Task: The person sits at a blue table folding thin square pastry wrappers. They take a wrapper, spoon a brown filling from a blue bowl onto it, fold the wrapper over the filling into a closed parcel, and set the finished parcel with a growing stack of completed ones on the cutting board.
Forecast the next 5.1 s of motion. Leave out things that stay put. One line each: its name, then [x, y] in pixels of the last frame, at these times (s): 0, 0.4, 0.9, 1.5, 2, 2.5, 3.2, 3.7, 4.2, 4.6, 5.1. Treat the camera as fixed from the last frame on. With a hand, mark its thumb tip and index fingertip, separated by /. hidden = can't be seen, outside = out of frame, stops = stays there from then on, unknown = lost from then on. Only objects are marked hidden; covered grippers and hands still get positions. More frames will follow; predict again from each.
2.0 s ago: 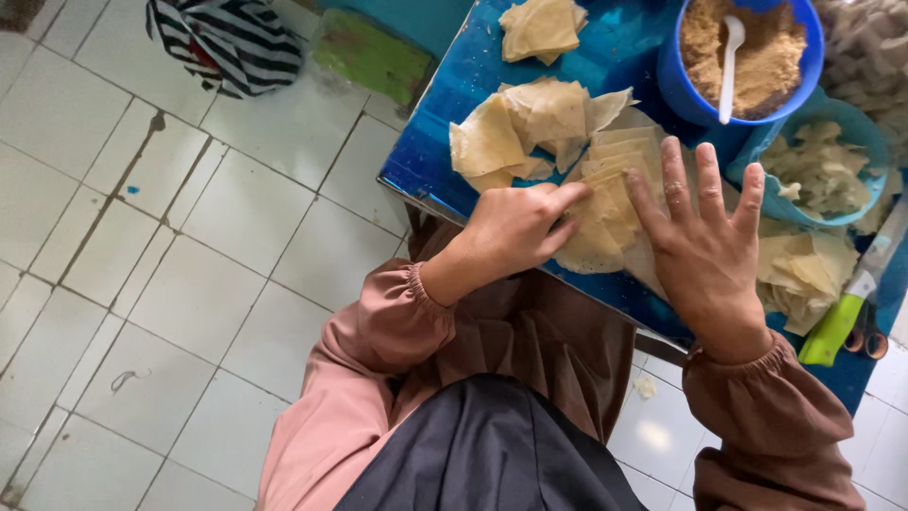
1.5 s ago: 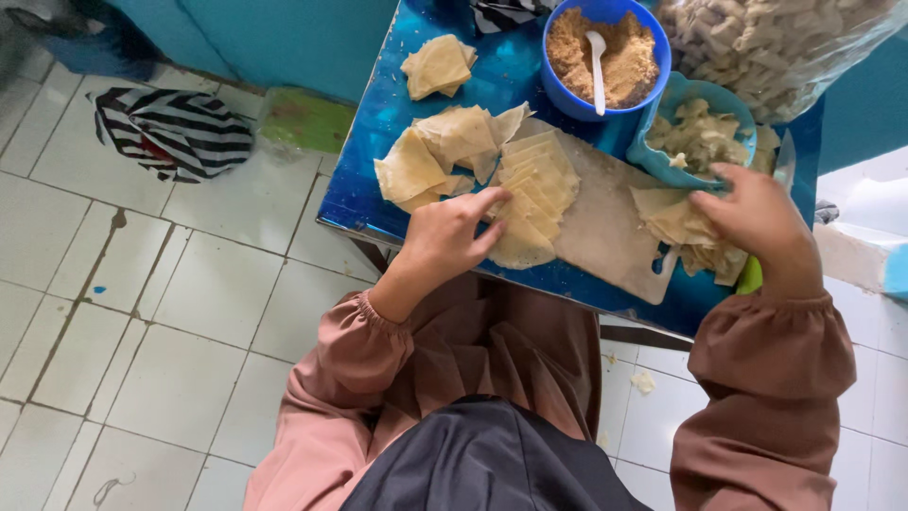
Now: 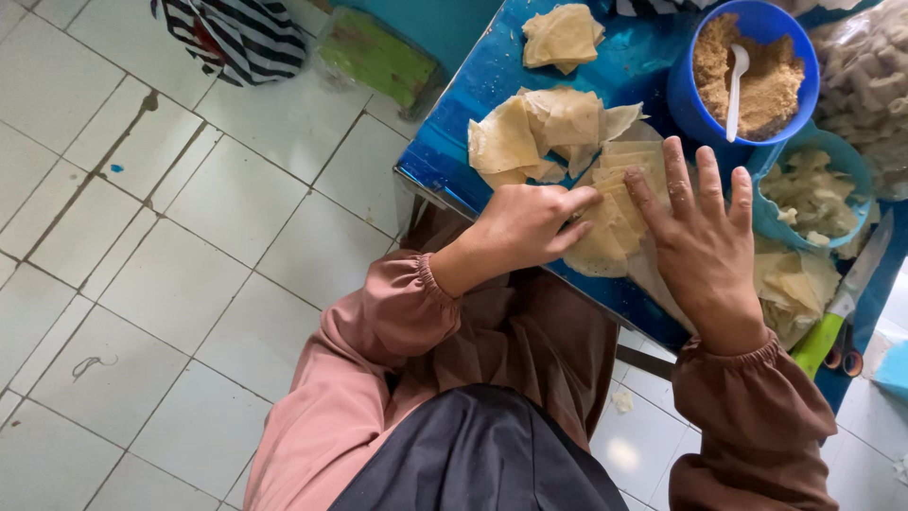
left hand: [587, 224]/[594, 197] [583, 213]/[600, 196] [610, 176]/[614, 154] [609, 184]/[611, 163] [605, 178]/[611, 157] [605, 179]/[612, 157] [603, 178]/[612, 156] [607, 181]/[613, 159] [602, 182]/[610, 162] [607, 184]/[603, 180] [609, 181]/[607, 178]
right hand: [664, 216]/[633, 170] [651, 219]/[631, 169] [672, 212]/[652, 168] [677, 206]/[653, 150] [752, 254]/[787, 192] [784, 302]/[805, 234] [738, 262]/[748, 259] [782, 286]/[779, 247] [656, 237]/[640, 182] [678, 221]/[657, 178] [673, 203]/[649, 147]

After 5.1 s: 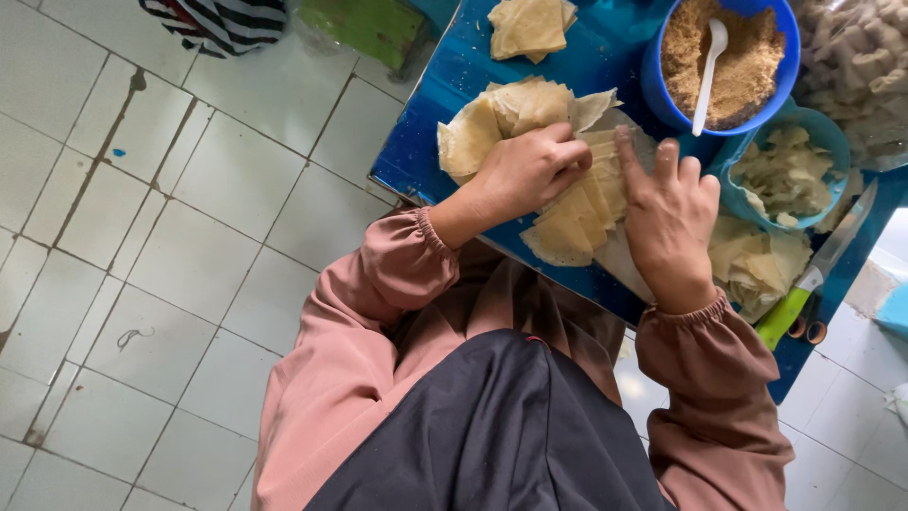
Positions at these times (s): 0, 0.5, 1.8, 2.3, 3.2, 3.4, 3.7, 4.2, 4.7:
white plastic spoon: [708, 74] [708, 74] [708, 74] [708, 74] [708, 74] [708, 74] [759, 29] [772, 88] [774, 98]
thin square pastry wrapper: [559, 240] [559, 240] [561, 240] [602, 211] [661, 256] [660, 255] [652, 261] stops
left hand: [583, 171]/[581, 168] [573, 171]/[580, 165] [561, 197]/[554, 189] [561, 199]/[552, 189] [641, 230]/[649, 219] [648, 233]/[656, 220] [638, 243]/[649, 227] [635, 251]/[637, 237] [637, 245]/[626, 241]
right hand: [649, 187]/[625, 131] [744, 246]/[750, 203] [568, 257]/[562, 240] [640, 227]/[679, 187] [696, 156]/[741, 129] [688, 124]/[702, 89] [745, 16]/[746, 8] [800, 67]/[773, 81] [812, 80]/[787, 86]

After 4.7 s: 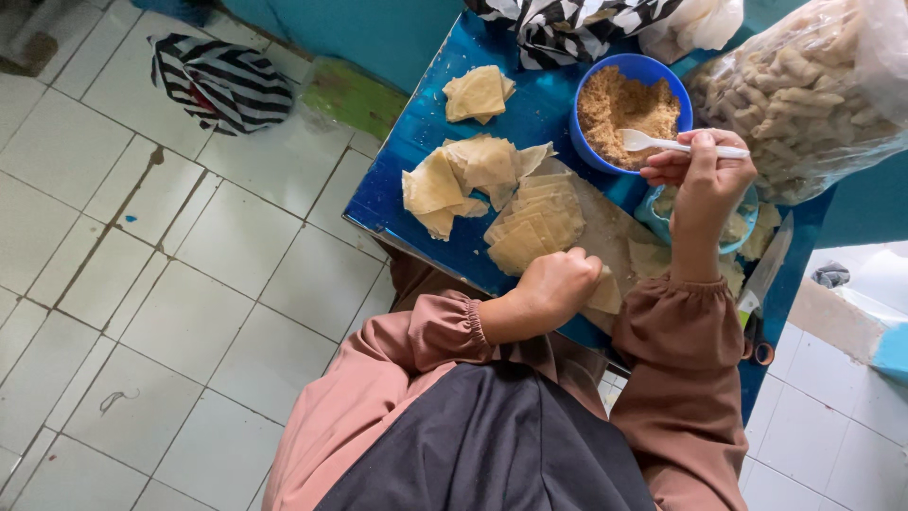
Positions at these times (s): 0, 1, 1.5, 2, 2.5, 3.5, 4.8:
white plastic spoon: [681, 146] [626, 314] [665, 230] hidden hidden hidden hidden
thin square pastry wrapper: [603, 291] [590, 281] [591, 280] [590, 279] [589, 272] [592, 272] [592, 295]
left hand: [593, 279]/[583, 275] [569, 276]/[573, 261] [581, 280]/[587, 265] [581, 288]/[575, 278] [567, 290]/[576, 280] [577, 283]/[575, 275] [577, 298]/[591, 284]
right hand: [707, 131]/[690, 137] [638, 326]/[632, 314] [656, 246]/[660, 240] [612, 295]/[629, 294] [613, 291]/[620, 276] [601, 288]/[604, 286] [587, 302]/[589, 294]

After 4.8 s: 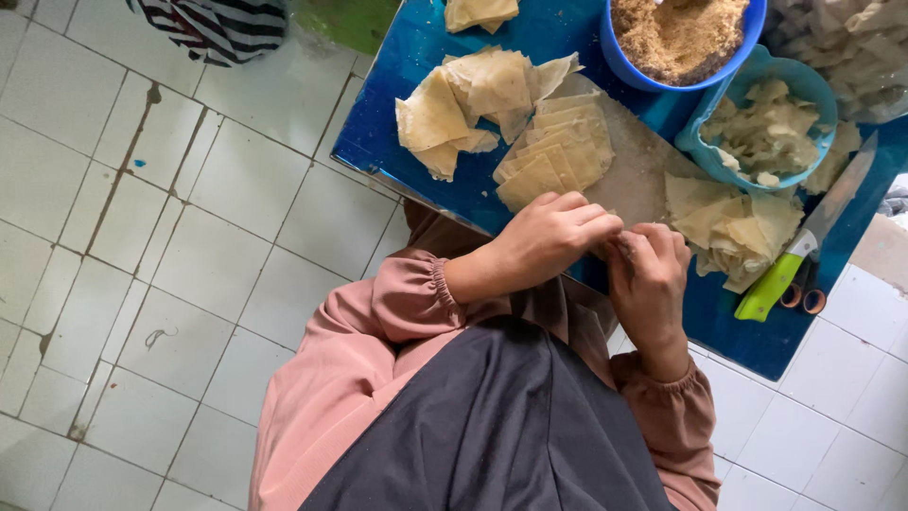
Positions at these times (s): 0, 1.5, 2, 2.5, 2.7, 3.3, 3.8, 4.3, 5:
white plastic spoon: hidden outside outside outside outside outside outside [747, 38] [700, 222]
thin square pastry wrapper: [616, 241] [636, 189] hidden hidden hidden hidden hidden hidden hidden
thin square pastry wrapper: hidden hidden [534, 188] [548, 193] [583, 213] [608, 227] stops
left hand: [599, 244]/[616, 228] [512, 169]/[513, 119] [511, 164]/[507, 155] [526, 164]/[524, 157] [521, 162]/[520, 156] [580, 232]/[572, 217] [577, 227]/[575, 221] [585, 223]/[590, 212] [573, 224]/[593, 191]
right hand: [610, 247]/[614, 238] [646, 195]/[656, 175] [832, 64]/[854, 29] [575, 229]/[568, 209] [611, 254]/[607, 236] [696, 21]/outside outside [792, 24]/[784, 21] [753, 236]/[737, 228]

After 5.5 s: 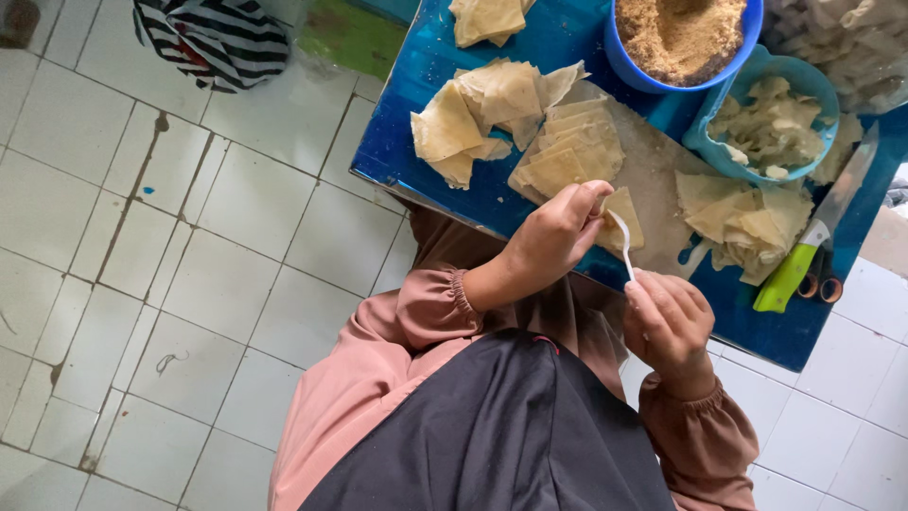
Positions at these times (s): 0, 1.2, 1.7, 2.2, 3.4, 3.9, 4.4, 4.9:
white plastic spoon: [627, 250] [671, 54] stops
left hand: [600, 219]/[609, 187] [608, 228]/[598, 223] [596, 235]/[608, 222] [601, 228]/[601, 221] [602, 222]/[601, 213] [602, 209]/[603, 200] [598, 228]/[609, 212] [596, 228]/[609, 194]
right hand: [635, 287]/[634, 282] [653, 234]/[659, 229] [616, 256]/[622, 233] [616, 236]/[623, 230] [617, 237]/[620, 228] [614, 229]/[622, 217] [615, 233]/[620, 221] [617, 228]/[621, 212]

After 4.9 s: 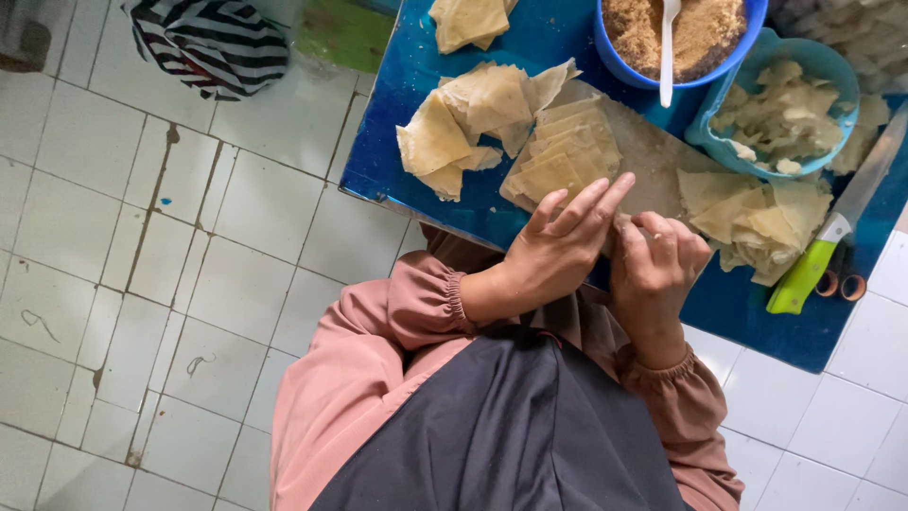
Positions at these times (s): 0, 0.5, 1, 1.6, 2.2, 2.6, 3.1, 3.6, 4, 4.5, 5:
white plastic spoon: [667, 47] [667, 47] [667, 47] [667, 47] [679, 13] [740, 5] [733, 25] [762, 51] [751, 56] [754, 55] [706, 220]
thin square pastry wrapper: [621, 220] [720, 129] hidden hidden hidden hidden hidden hidden hidden hidden hidden
thin square pastry wrapper: hidden [560, 181] [560, 181] [607, 216] [619, 226] stops
left hand: [596, 231]/[608, 196] [531, 163]/[518, 108] [546, 157]/[541, 150] [554, 144]/[545, 135] [588, 220]/[587, 214] [588, 223]/[589, 214] [592, 215]/[596, 205] [590, 221]/[605, 193] [587, 224]/[605, 194] [587, 225]/[603, 194] [593, 219]/[583, 213]
right hand: [618, 230]/[621, 214] [727, 145]/[737, 132] [711, 158]/[709, 140] [643, 246]/[636, 224] [672, 54]/[672, 26] outside/[756, 2] [785, 9]/[752, 27] [817, 50]/[782, 56] [804, 58]/[771, 63] [813, 58]/[779, 62] [767, 233]/[735, 228]

